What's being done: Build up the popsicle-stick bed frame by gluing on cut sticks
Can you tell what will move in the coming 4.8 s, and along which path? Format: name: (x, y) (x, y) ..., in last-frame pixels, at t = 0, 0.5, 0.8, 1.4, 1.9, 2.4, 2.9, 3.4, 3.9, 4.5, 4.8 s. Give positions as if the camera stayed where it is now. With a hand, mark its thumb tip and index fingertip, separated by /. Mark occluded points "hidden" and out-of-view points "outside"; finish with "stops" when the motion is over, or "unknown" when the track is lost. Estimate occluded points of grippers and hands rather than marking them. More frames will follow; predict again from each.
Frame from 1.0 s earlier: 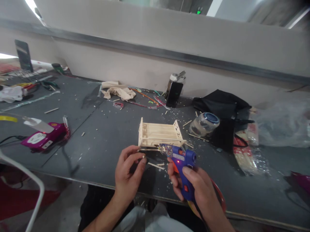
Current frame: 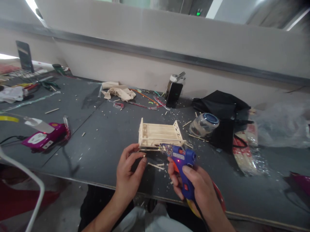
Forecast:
blue hot glue gun: (184, 164) (185, 163) (184, 163) (184, 163) (184, 163) (185, 163) (185, 164) (202, 181) (230, 191) (183, 165) (183, 164)
tiny wooden stick piece: (144, 156) (144, 156) (144, 156) (144, 156) (144, 156) (144, 156) (145, 156) (142, 155) (150, 157) (150, 159) (150, 159)
left hand: (144, 158)/(146, 157) (144, 159)/(146, 157) (144, 159)/(146, 157) (144, 159)/(146, 157) (144, 159)/(146, 157) (144, 159)/(146, 157) (144, 159)/(146, 157) (141, 160)/(143, 157) (149, 162)/(151, 159) (149, 164)/(151, 162) (149, 163)/(151, 162)
right hand: (180, 164)/(171, 170) (181, 163)/(172, 167) (181, 164)/(172, 163) (180, 164)/(171, 164) (181, 164)/(172, 158) (181, 163)/(172, 159) (182, 165)/(173, 159) (199, 190)/(194, 174) (223, 195)/(211, 188) (181, 170)/(172, 176) (181, 170)/(173, 179)

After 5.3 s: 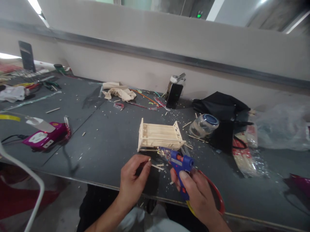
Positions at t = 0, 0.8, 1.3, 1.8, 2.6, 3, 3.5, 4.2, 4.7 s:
blue hot glue gun: (181, 166) (224, 179) (226, 181) stops
tiny wooden stick piece: (149, 160) (155, 161) (157, 159) (160, 147) (157, 144) stops
left hand: (149, 163)/(152, 162) (154, 165)/(155, 161) (155, 163)/(159, 159) (140, 153)/(139, 145) (140, 149)/(142, 145) stops
right hand: (180, 172)/(173, 181) (229, 184)/(225, 175) (159, 161)/(156, 158) (162, 149)/(159, 149) (159, 145)/(157, 145) (157, 145)/(156, 146) stops

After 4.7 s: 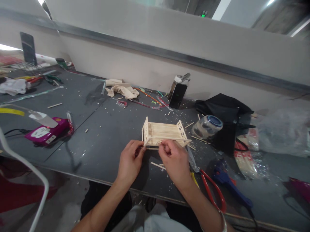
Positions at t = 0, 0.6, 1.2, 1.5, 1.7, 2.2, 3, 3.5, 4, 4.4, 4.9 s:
tiny wooden stick piece: (160, 143) (160, 143) (177, 150) (179, 149) (179, 149) (177, 146) (177, 144) (176, 145) hidden hidden hidden
left hand: (144, 147)/(147, 146) (144, 147)/(147, 145) (144, 147)/(146, 146) (142, 147)/(143, 145) (155, 158)/(157, 153) (174, 149)/(172, 141) (174, 145)/(175, 142) (174, 147)/(174, 142) (163, 155)/(158, 148) (160, 157)/(158, 151) (173, 156)/(171, 145)
right hand: (162, 144)/(160, 147) (162, 144)/(160, 145) (181, 154)/(178, 152) (184, 149)/(180, 147) (183, 148)/(179, 146) (182, 148)/(177, 145) (183, 147)/(178, 145) (182, 148)/(176, 147) (177, 156)/(172, 152) (175, 159)/(170, 151) (178, 149)/(177, 150)

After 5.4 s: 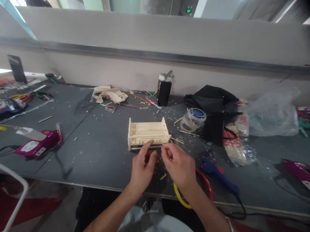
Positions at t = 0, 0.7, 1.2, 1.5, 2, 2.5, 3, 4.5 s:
short thin wooden stick: (148, 165) (148, 165) (148, 165) (148, 165) (146, 169) (145, 166) (151, 162) (146, 146)
left hand: (155, 153)/(154, 142) (158, 142)/(159, 140) (150, 158)/(149, 147) (138, 165)/(140, 161) (140, 166)/(143, 168) (140, 164)/(142, 163) (146, 163)/(150, 162) (137, 151)/(138, 144)
right hand: (165, 148)/(163, 151) (178, 164)/(174, 163) (209, 177)/(206, 175) (205, 179)/(201, 177) (168, 175)/(163, 174) (151, 165)/(148, 166) (155, 162)/(152, 162) (157, 146)/(153, 144)

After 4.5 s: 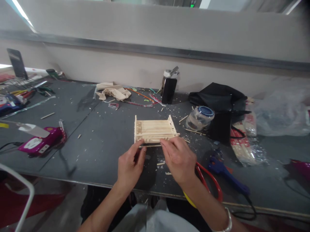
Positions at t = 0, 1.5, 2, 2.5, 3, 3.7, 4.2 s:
scissors with red and yellow handles: (199, 168) (199, 168) (199, 168) (199, 168) (199, 168) (192, 165) (223, 207)
short thin wooden stick: (153, 144) (156, 145) (153, 145) (153, 145) (159, 155) (166, 169) (175, 174)
left hand: (144, 150)/(144, 142) (150, 154)/(153, 147) (146, 154)/(149, 151) (146, 154)/(149, 151) (150, 162)/(154, 152) (166, 171)/(169, 177) (176, 175)/(177, 184)
right hand: (164, 144)/(160, 142) (160, 146)/(160, 151) (160, 141)/(161, 146) (159, 141)/(160, 147) (157, 155)/(160, 163) (197, 182)/(198, 161) (222, 223)/(213, 195)

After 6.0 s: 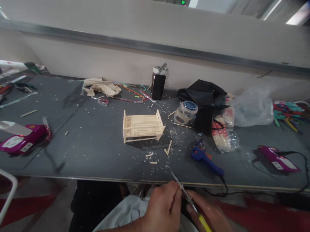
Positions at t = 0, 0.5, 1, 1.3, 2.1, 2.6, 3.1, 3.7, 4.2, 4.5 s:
scissors with red and yellow handles: (191, 202) (191, 200) (184, 218) (187, 219) (186, 156) (174, 143) (171, 167) (172, 170) (174, 173) (177, 170)
short thin wooden stick: hidden hidden hidden (175, 194) (156, 149) (154, 142) (152, 151) (152, 153) (152, 155) (152, 156)
left hand: (181, 192)/(187, 200) (178, 187)/(183, 196) (174, 199)/(176, 210) (173, 188)/(175, 202) (150, 145)/(152, 144) (148, 142)/(149, 141) (153, 154)/(157, 151) (153, 158)/(158, 159) (154, 160)/(158, 165) (153, 159)/(154, 157)
right hand: (187, 206)/(176, 195) (189, 206)/(182, 204) (180, 219)/(173, 211) (182, 214)/(177, 207) (169, 160)/(175, 147) (161, 143)/(167, 136) (171, 173)/(166, 160) (180, 175)/(166, 161) (182, 180)/(167, 166) (182, 175)/(171, 160)

